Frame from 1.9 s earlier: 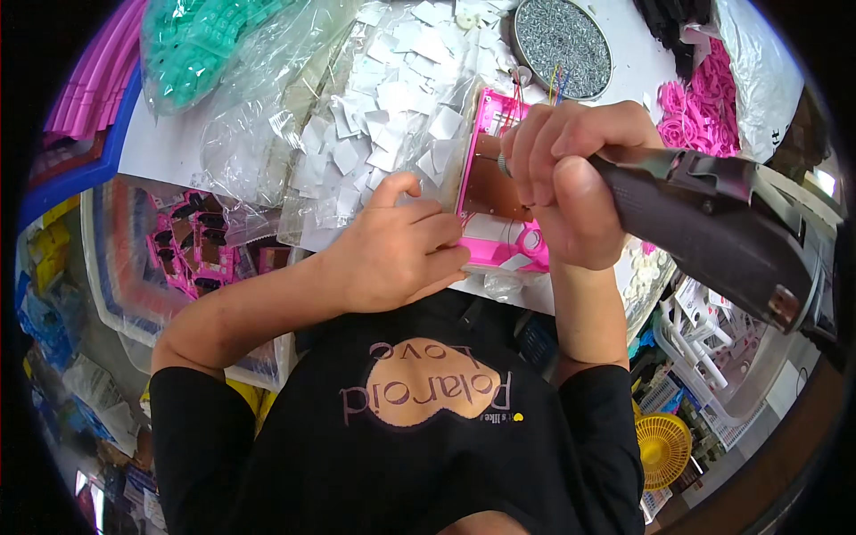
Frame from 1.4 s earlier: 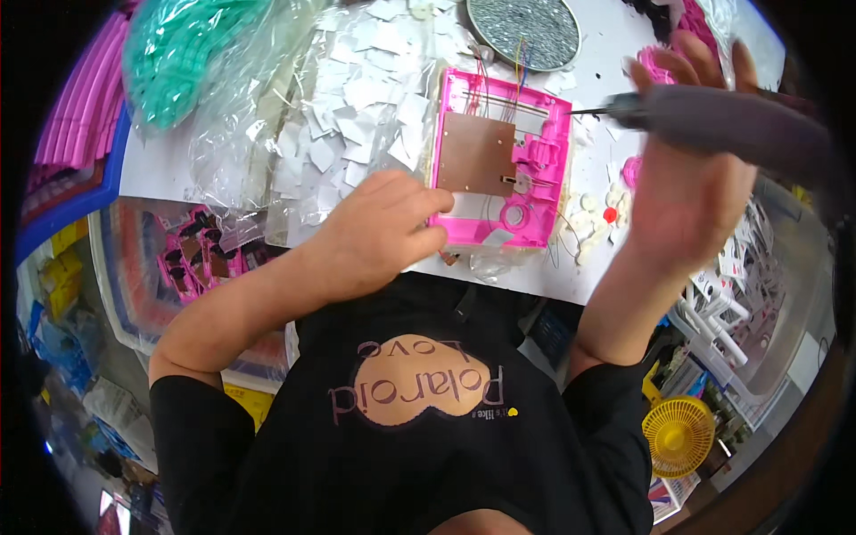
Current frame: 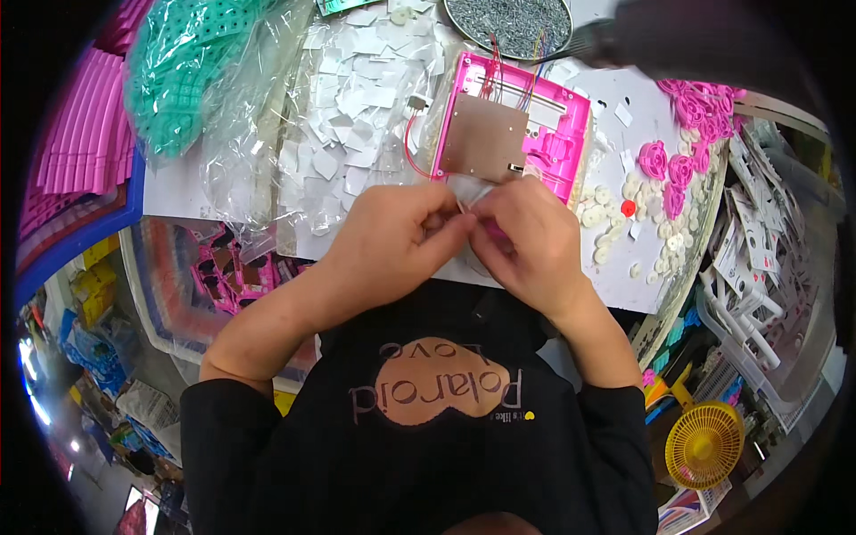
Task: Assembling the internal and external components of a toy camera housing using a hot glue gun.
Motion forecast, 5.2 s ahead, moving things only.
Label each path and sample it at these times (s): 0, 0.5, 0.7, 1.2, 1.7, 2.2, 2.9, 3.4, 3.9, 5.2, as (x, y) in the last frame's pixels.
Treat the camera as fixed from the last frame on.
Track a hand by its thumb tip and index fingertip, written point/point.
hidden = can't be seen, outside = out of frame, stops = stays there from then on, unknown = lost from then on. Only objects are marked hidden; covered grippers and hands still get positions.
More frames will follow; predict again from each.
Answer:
small copper contact board with wires: (468, 214) (466, 195) (465, 194) (466, 197) (467, 196) (467, 192) (472, 196) hidden hidden (453, 187)
left hand: (459, 226)/(449, 221) (449, 210)/(444, 216) (453, 207)/(449, 205) (451, 210)/(448, 203) (442, 209)/(445, 201) (449, 209)/(454, 200) (473, 181)/(463, 182) (454, 188)/(459, 179) (451, 185)/(459, 176) (446, 142)/(435, 136)
right hand: (476, 224)/(479, 211) (475, 199)/(478, 191) (473, 202)/(477, 195) (477, 203)/(480, 198) (475, 204)/(480, 200) (471, 208)/(476, 188) (482, 209)/(484, 196) (478, 216)/(473, 205) (482, 222)/(468, 201) (488, 239)/(455, 189)

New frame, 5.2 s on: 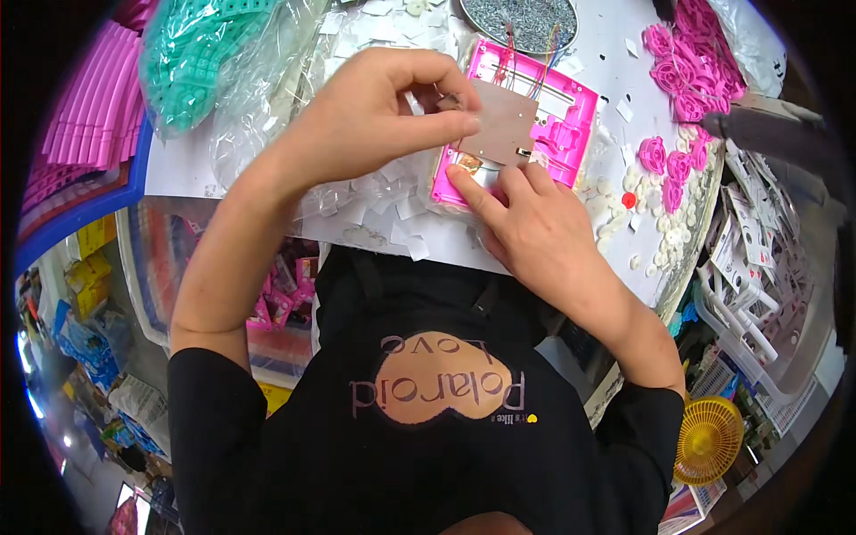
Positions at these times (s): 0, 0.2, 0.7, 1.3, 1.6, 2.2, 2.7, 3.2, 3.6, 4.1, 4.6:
left hand: (458, 123)/(447, 117) (478, 109)/(476, 114) (510, 213)/(515, 194) (433, 203)/(447, 177) (433, 202)/(441, 176) (459, 224)/(485, 201) (440, 206)/(459, 175) (447, 203)/(474, 170) (484, 252)/(527, 224) (479, 249)/(520, 225) (479, 188)/(496, 139)
right hand: (493, 224)/(463, 174) (497, 221)/(474, 169) (543, 217)/(543, 176) (539, 237)/(540, 223) (542, 247)/(535, 234) (534, 232)/(542, 222) (533, 234)/(539, 223) (538, 232)/(545, 221) (529, 237)/(536, 226) (537, 228)/(533, 221) (532, 87)/(552, 99)

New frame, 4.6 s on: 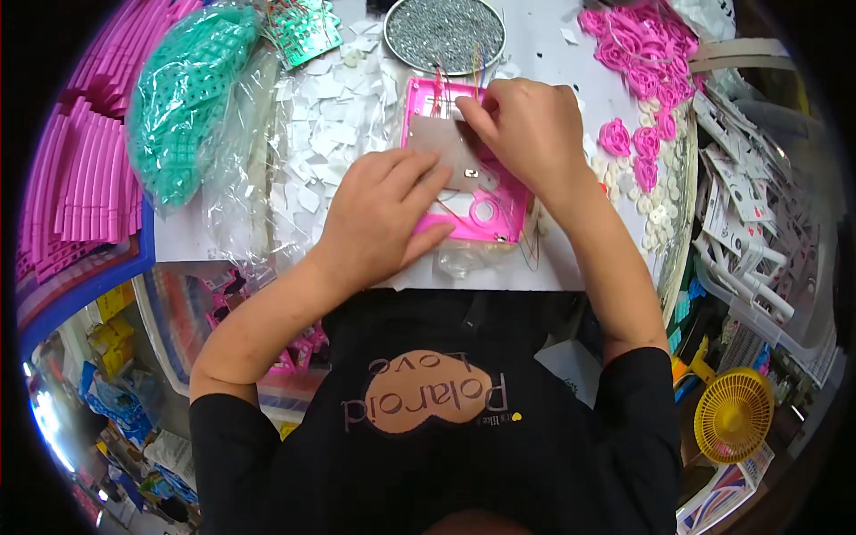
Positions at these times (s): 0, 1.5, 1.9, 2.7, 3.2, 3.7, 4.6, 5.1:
left hand: (438, 214)/(443, 167) (441, 122)/(445, 110) (460, 116)/(460, 104) (475, 133)/(471, 129) (481, 136)/(479, 128) (471, 132)/(463, 124) (473, 130)/(472, 126) (474, 125)/(465, 120)
right hand: (470, 107)/(493, 112) (473, 88)/(459, 67) (491, 138)/(494, 135) (494, 167)/(502, 163) (507, 161)/(510, 153) (493, 143)/(498, 134) (499, 173)/(493, 144) (495, 167)/(487, 140)

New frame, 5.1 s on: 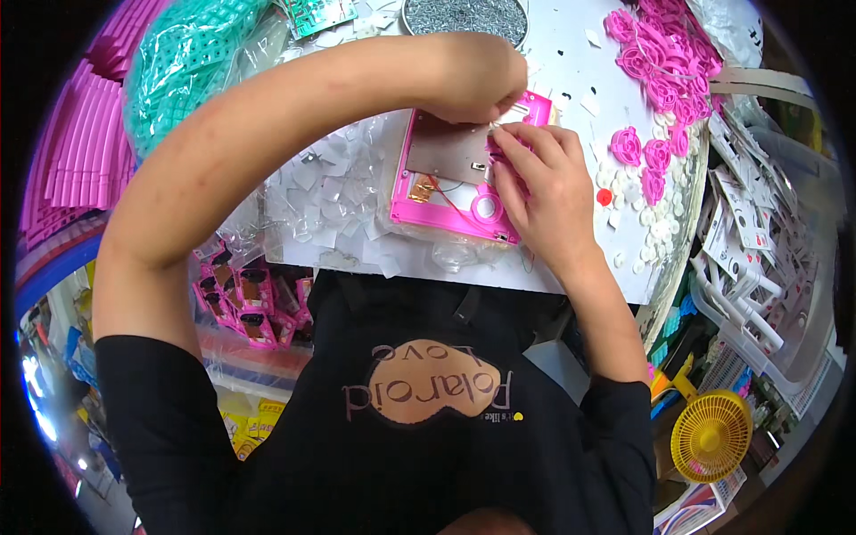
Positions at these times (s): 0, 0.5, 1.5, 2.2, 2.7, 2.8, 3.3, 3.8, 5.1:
left hand: (487, 116)/(478, 109) (495, 111)/(501, 102) (426, 126)/(443, 106) (452, 95)/(450, 80) (454, 104)/(456, 94) (456, 109)/(460, 97) (449, 125)/(450, 115) (442, 127)/(441, 117) (422, 112)/(427, 103)
right hand: (503, 162)/(498, 133) (496, 167)/(496, 127) (502, 172)/(492, 143) (475, 86)/(471, 68) (481, 140)/(473, 85) (483, 140)/(477, 82) (625, 47)/(625, 35) outside (488, 186)/(500, 113)

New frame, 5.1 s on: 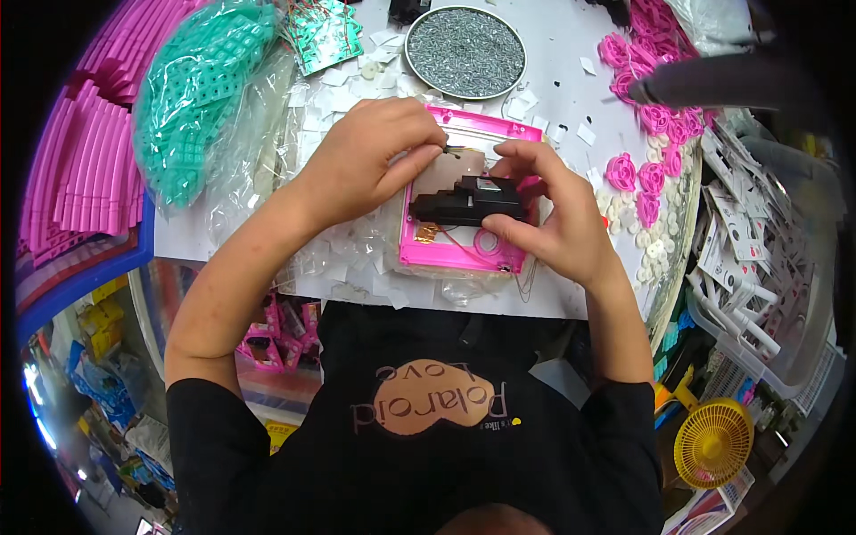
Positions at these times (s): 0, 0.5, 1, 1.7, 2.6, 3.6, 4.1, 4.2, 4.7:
black plastic mechanism module: (468, 202) (470, 177) (465, 177) (458, 182) (459, 183) (458, 178) (450, 188) stops
left hand: (428, 152)/(432, 143) (439, 165)/(439, 152) (429, 175)/(437, 160) (437, 170)/(434, 157) (440, 165)/(435, 154) (437, 170)/(436, 157) (435, 173)/(433, 166) (440, 167)/(435, 160) (448, 165)/(436, 157)
right hand: (491, 222)/(501, 153) (487, 202)/(503, 155) (486, 198)/(480, 165) (476, 187)/(477, 162) (469, 175)/(472, 154) (484, 197)/(472, 160) (484, 208)/(478, 176) (484, 209)/(481, 181) (485, 208)/(477, 183)

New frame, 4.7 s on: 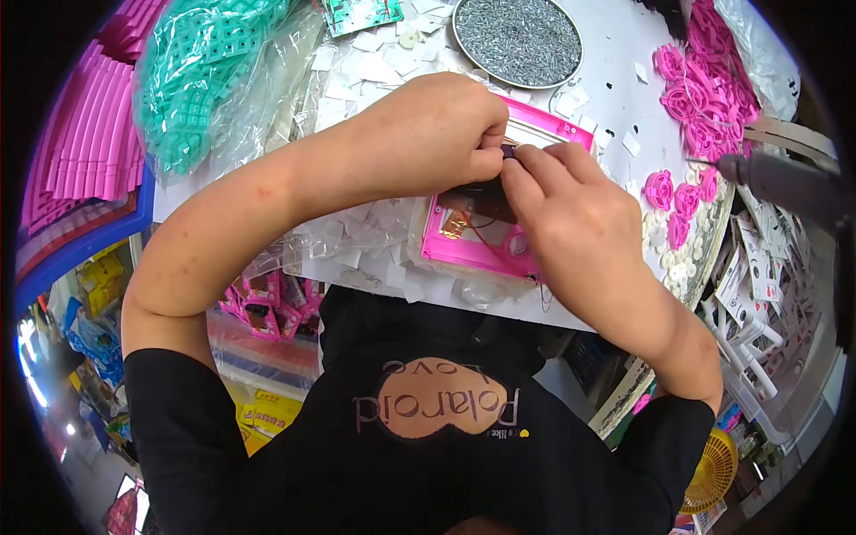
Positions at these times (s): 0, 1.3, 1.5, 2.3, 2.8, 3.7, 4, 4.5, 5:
dark electric screwdriver: (789, 185) (789, 185) (708, 1) (756, 300) (753, 268) (752, 246) (723, 205) (705, 215) (722, 148)
black plastic mechanism module: (490, 185) (510, 174) (510, 174) (510, 174) (510, 175) (511, 177) (500, 180) (496, 181) (511, 183)
left hand: (488, 154)/(474, 144) (521, 37)/(513, 27) (522, 45)/(510, 43) (498, 208)/(512, 203) (490, 163)/(493, 141) (473, 208)/(487, 164) (469, 204)/(481, 157) (471, 204)/(485, 159) (468, 210)/(484, 165)

